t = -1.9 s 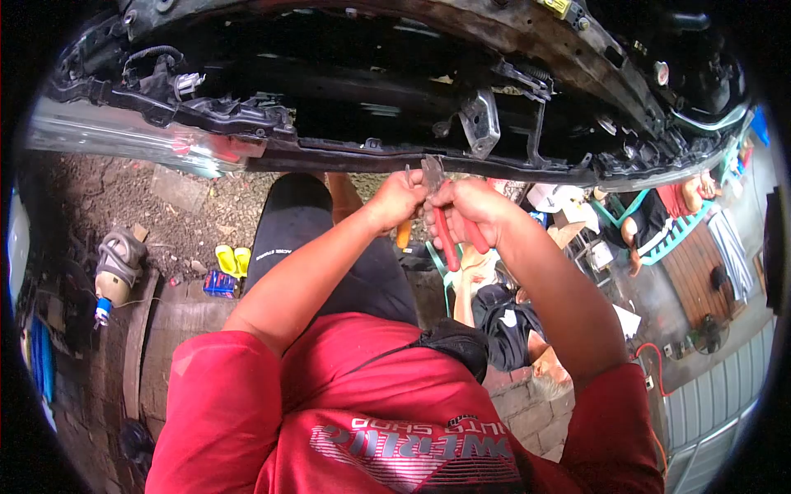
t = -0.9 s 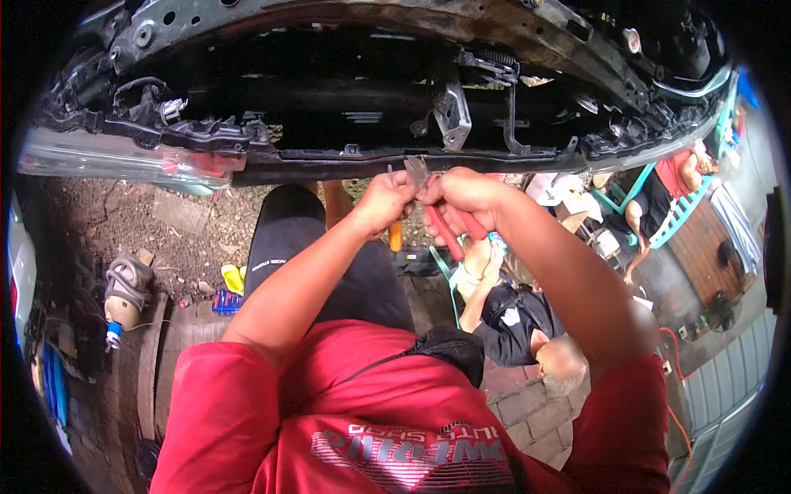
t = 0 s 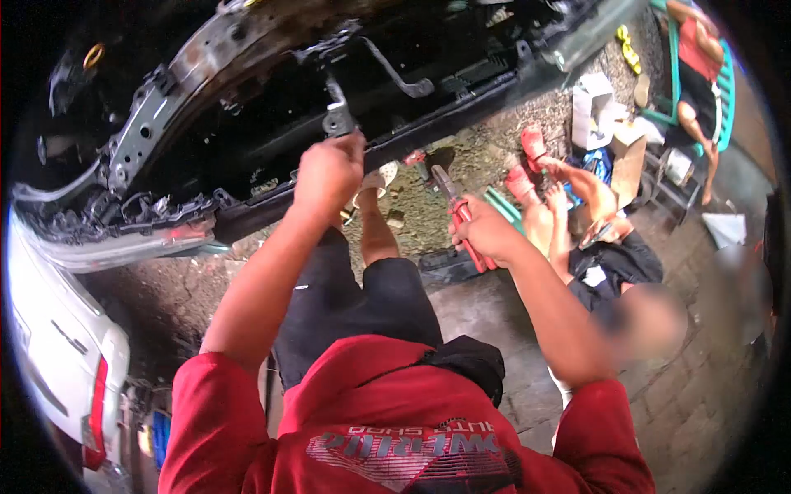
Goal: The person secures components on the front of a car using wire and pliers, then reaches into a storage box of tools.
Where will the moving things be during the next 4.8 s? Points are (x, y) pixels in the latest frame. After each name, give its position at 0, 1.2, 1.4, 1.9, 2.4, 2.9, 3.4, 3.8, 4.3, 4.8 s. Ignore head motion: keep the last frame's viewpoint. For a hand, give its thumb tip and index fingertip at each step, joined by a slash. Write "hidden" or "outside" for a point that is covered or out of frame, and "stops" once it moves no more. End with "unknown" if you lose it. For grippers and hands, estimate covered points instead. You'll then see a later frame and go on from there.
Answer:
red-handled pliers: (461, 215) (355, 193) (352, 190) (356, 183) (354, 189) (359, 191) (362, 189) (369, 185) (370, 187) (373, 195)
left hand: (362, 144)/(354, 147) (363, 125)/(348, 131) (361, 126)/(346, 129) (362, 127)/(347, 129) (358, 125)/(345, 132) (353, 130)/(345, 130) (354, 129)/(348, 128) (355, 128)/(349, 126) (354, 130)/(351, 128) (350, 129)/(341, 128)
right hand: (457, 234)/(450, 214) (380, 205)/(357, 189) (381, 207)/(355, 186) (395, 191)/(368, 168) (381, 189)/(355, 181) (383, 196)/(359, 187) (385, 193)/(357, 183) (397, 186)/(364, 179) (395, 185)/(364, 189) (393, 197)/(370, 193)

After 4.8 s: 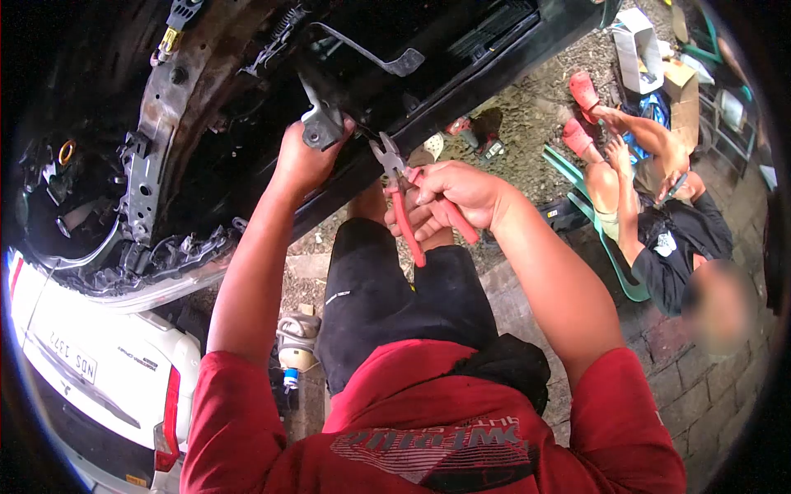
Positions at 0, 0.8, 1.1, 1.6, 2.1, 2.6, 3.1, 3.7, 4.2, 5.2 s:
red-handled pliers: (405, 188) (394, 181) (382, 179) (414, 200) (534, 226) (565, 207) (565, 207) hidden hidden hidden
orange-handled tool: hidden hidden hidden (323, 176) (440, 225) (537, 272) (564, 284) (696, 159) hidden hidden
left hand: (352, 125)/(343, 126) (352, 117)/(344, 122) (352, 113)/(341, 119) (348, 123)/(340, 116) (327, 224)/(316, 208) (569, 258)/(562, 237) unknown
right hand: (417, 197)/(391, 196) (382, 190)/(372, 188) (378, 188)/(371, 191) (429, 227)/(417, 206) (543, 257)/(554, 246) (533, 290)/(522, 276) (563, 300)/(563, 288) (703, 170)/(700, 157) (700, 120)/(696, 121) (640, 57)/(634, 52)

